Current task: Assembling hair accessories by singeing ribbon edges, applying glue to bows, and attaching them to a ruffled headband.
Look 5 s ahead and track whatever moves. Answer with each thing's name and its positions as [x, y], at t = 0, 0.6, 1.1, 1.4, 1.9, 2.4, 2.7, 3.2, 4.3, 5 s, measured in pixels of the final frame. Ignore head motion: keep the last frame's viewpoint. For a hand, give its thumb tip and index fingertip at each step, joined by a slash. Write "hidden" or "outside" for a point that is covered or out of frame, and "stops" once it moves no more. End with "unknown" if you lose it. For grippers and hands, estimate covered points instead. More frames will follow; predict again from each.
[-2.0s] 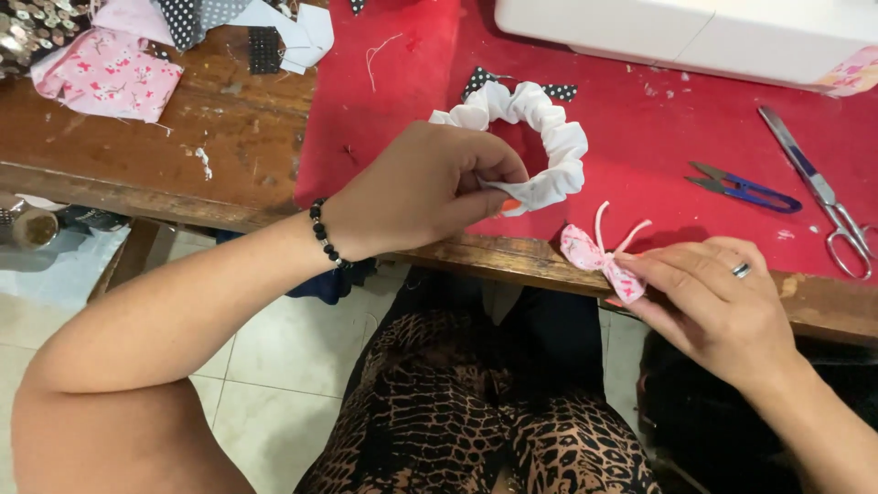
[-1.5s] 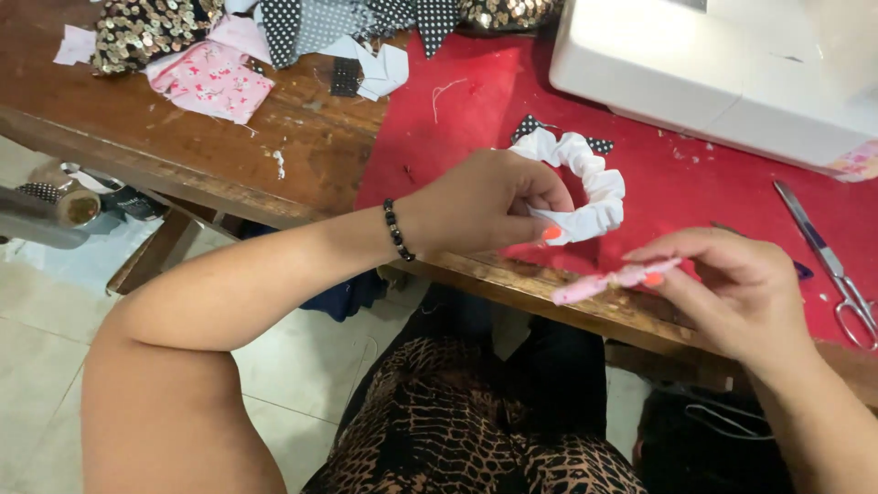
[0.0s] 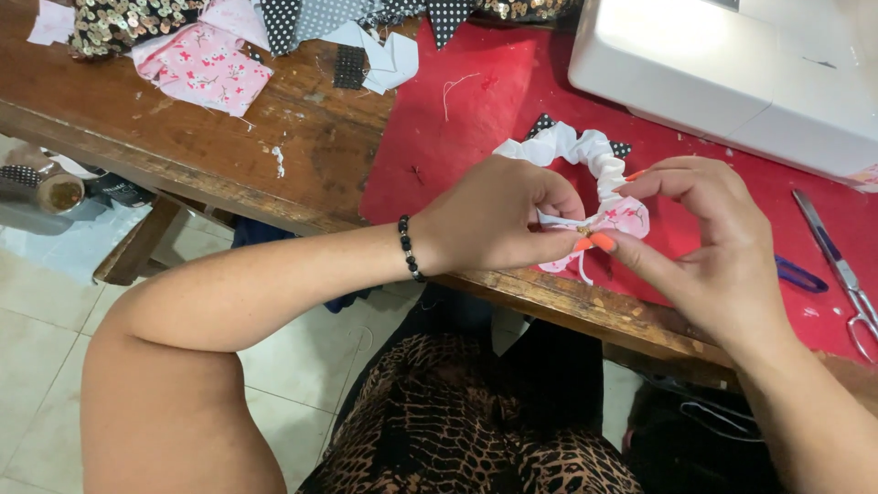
white ruffled headband: [565, 176] [570, 176] [640, 206] [643, 214] [684, 234] [667, 230] [665, 223] [667, 229] stops
pink floral bow: [590, 235] [595, 233] [627, 215] [636, 232] [668, 261] [651, 258] [648, 259] [652, 261] [656, 262] [655, 288]
left hand: [583, 240]/[574, 241] [587, 239]/[578, 243] [603, 215]/[588, 227] [614, 226]/[616, 233] [645, 259]/[657, 255] [628, 261]/[643, 253] [630, 263]/[645, 246] [632, 260]/[648, 252] [631, 253]/[639, 256] [629, 277]/[623, 274]
right hand: [604, 241]/[630, 199] [606, 233]/[632, 193] [651, 264]/[668, 254] [691, 274]/[708, 268] [735, 293]/[752, 288] [654, 292]/[670, 289] [703, 393]/[676, 261] outside/[783, 277] [799, 369]/outside [662, 273]/outside

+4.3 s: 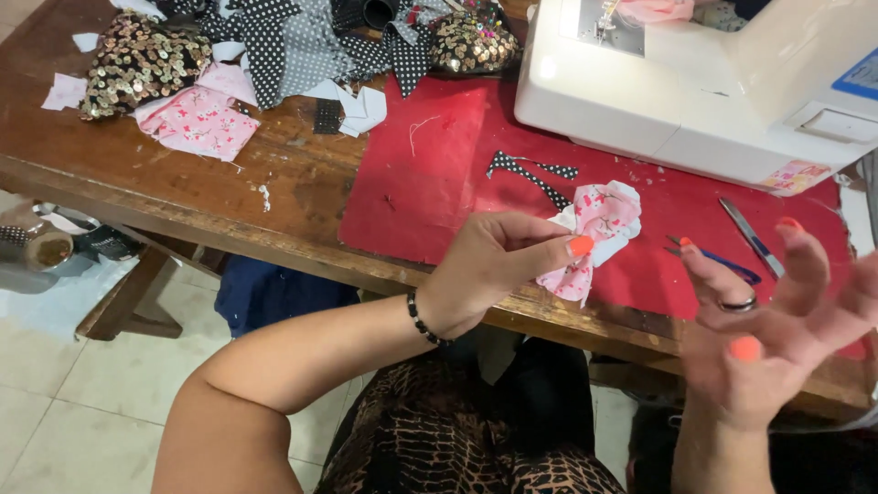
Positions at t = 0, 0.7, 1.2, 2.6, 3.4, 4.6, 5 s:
pink floral bow: [587, 246] [586, 269] [587, 267] [624, 265] [640, 267] stops
left hand: [575, 247]/[583, 251] [576, 269]/[572, 268] [575, 265]/[565, 272] [611, 263]/[604, 269] [629, 258]/[613, 273] [624, 265]/[607, 276] [637, 255]/[608, 276]
right hand: [734, 344]/[871, 265] [608, 268]/[794, 223] [603, 266]/[758, 169] [619, 277]/[788, 192] [637, 279]/[791, 191] [630, 280]/[774, 185] [634, 280]/[765, 187]

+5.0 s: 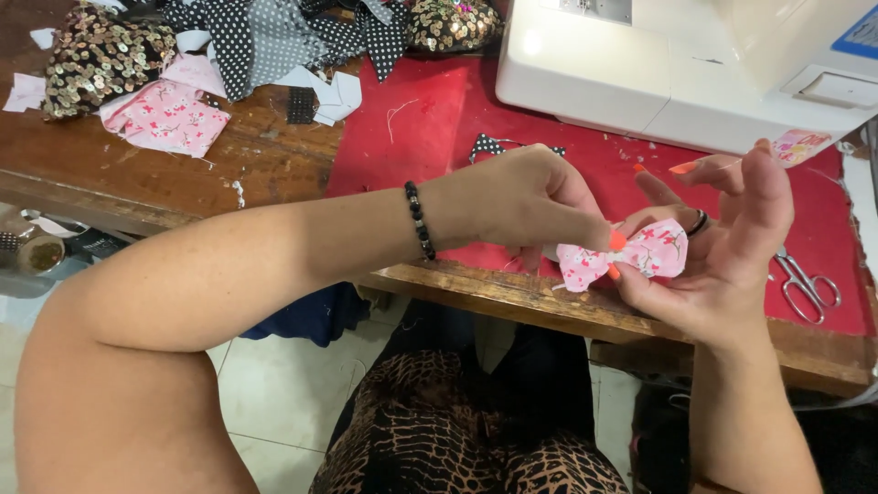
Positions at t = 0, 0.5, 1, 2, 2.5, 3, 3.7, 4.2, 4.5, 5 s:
white ruffled headband: hidden hidden hidden hidden [528, 135] [503, 185] [510, 202] stops
pink floral bow: [620, 254] [624, 257] [626, 258] [621, 249] [513, 165] [516, 250] [521, 260] stops
left hand: [618, 241]/[589, 264] [614, 255]/[598, 266] [615, 261]/[600, 271] [620, 255]/[595, 258] [502, 163]/[498, 176] [506, 246]/[496, 246] [509, 258]/[514, 217] [465, 349]/[469, 321] [473, 358]/[484, 333] [779, 386]/[874, 401]
right hand: [619, 265]/[748, 163] [619, 272]/[757, 167] [620, 269]/[760, 168] [620, 261]/[752, 151] [518, 155]/[551, 99] [518, 243]/[530, 209] outside/[795, 285] [842, 436]/[780, 382] [836, 444]/[777, 385] outside/[875, 479]

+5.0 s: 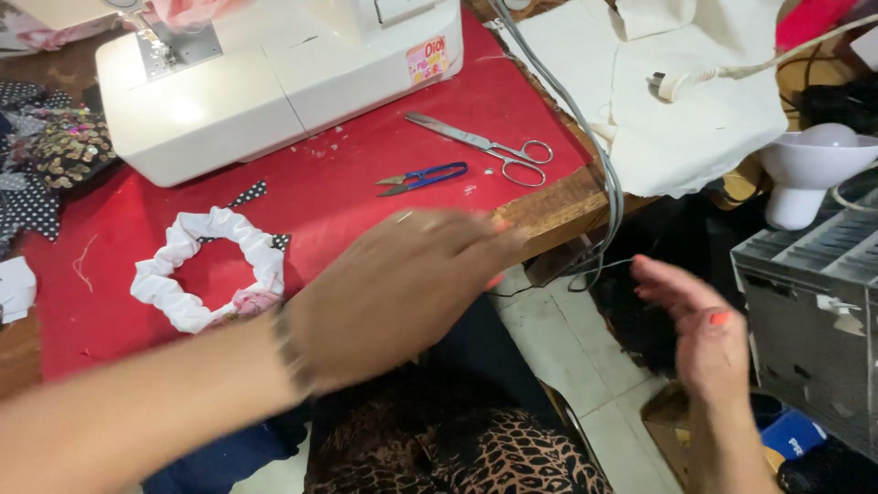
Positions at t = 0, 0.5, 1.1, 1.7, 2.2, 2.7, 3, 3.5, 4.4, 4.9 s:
white ruffled headband: [209, 269] [209, 269] [209, 269] [209, 269] [209, 269] [209, 269] [221, 250] [194, 253] [205, 246] [204, 253]
pink floral bow: [252, 303] [252, 303] [252, 303] [252, 303] [252, 303] [252, 303] [268, 298] [238, 291] [238, 283] [239, 290]
left hand: [467, 276]/[524, 241] [599, 147]/[603, 162] [636, 185]/[629, 157] [628, 156]/[634, 161] [499, 167]/[508, 151] [218, 326]/[206, 316] [254, 303]/[235, 300] [219, 300]/[224, 297] [193, 304]/[213, 301] [195, 307]/[203, 324]
right hand: [718, 318]/[646, 270] [640, 218]/[662, 152] [703, 168]/[700, 154] [650, 179]/[654, 162] unknown

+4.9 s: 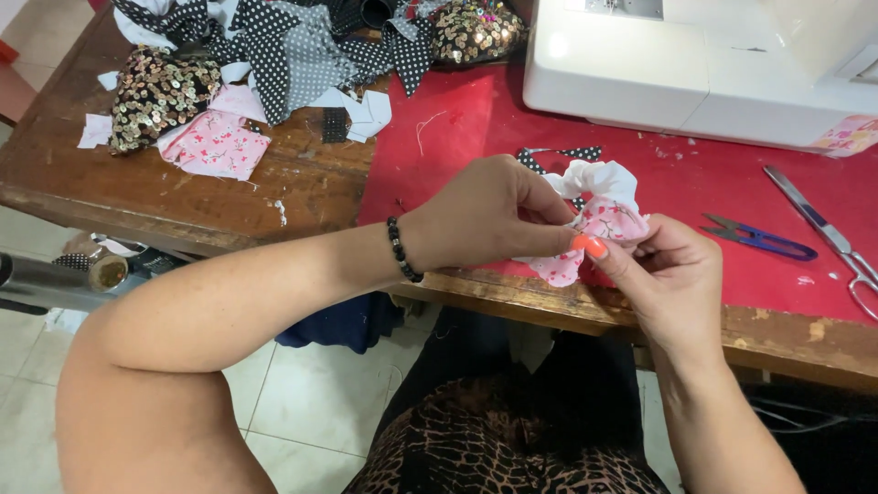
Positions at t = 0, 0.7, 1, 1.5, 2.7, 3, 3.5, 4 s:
blue thread snips: [759, 239] [759, 239] [759, 239] [759, 239] [759, 239] [752, 250] [657, 296] [638, 285]
left hand: [572, 239]/[558, 255] [587, 233]/[525, 246] [588, 236]/[551, 257] [579, 241]/[550, 260] [556, 234]/[520, 262] [553, 233]/[523, 262] [560, 236]/[533, 262] [567, 241]/[539, 265]
right hand: [592, 247]/[609, 248] [591, 246]/[599, 239] [589, 244]/[603, 248] [587, 252]/[598, 260] [664, 263]/[669, 258] [747, 257]/[757, 237] [654, 316]/[653, 260] [646, 302]/[637, 268]

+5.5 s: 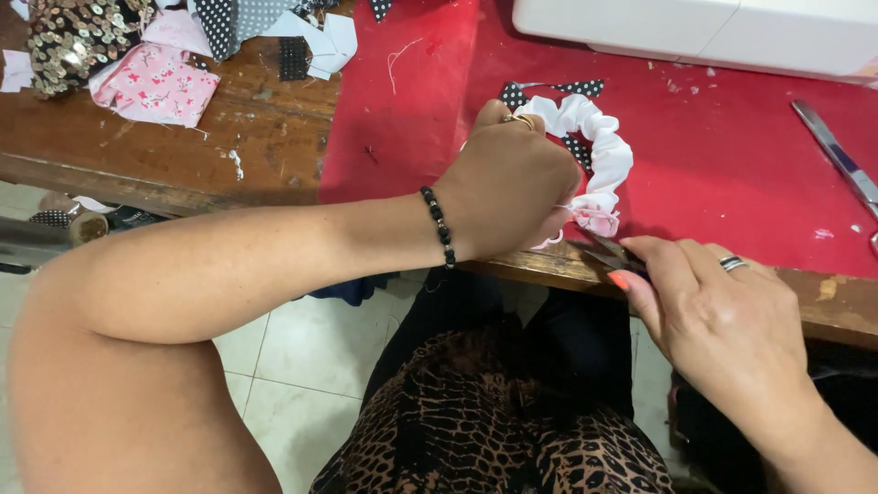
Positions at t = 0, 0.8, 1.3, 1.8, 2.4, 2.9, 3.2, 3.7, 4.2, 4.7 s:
white ruffled headband: [576, 151] [576, 152] [576, 150] [572, 148] [567, 144] [544, 152] [544, 145] [551, 135] [570, 142] [577, 132]
pink floral bow: [573, 222] [576, 221] [573, 224] [574, 218] [560, 212] [565, 211] [582, 193] [591, 178] [575, 209] [582, 181]
blue thread snips: [617, 255] hidden hidden [721, 243] [721, 243] [721, 243] [721, 243] [721, 243] [721, 243] hidden
left hand: [551, 202]/[532, 217] [550, 185]/[530, 219] [549, 184]/[529, 217] [566, 217]/[537, 218] [547, 214]/[530, 218] [535, 233]/[488, 221] [537, 224]/[527, 209] [573, 237]/[543, 250] [577, 220]/[545, 201] [586, 187]/[561, 187]
right hand: [619, 275]/[633, 238] [611, 230]/[590, 228] [605, 232]/[592, 229] [674, 213]/[688, 168] [578, 213]/[571, 204] [591, 208]/[580, 190] [600, 192]/[614, 153] [607, 178]/[626, 132] [646, 197]/[653, 178] [619, 196]/[631, 190]

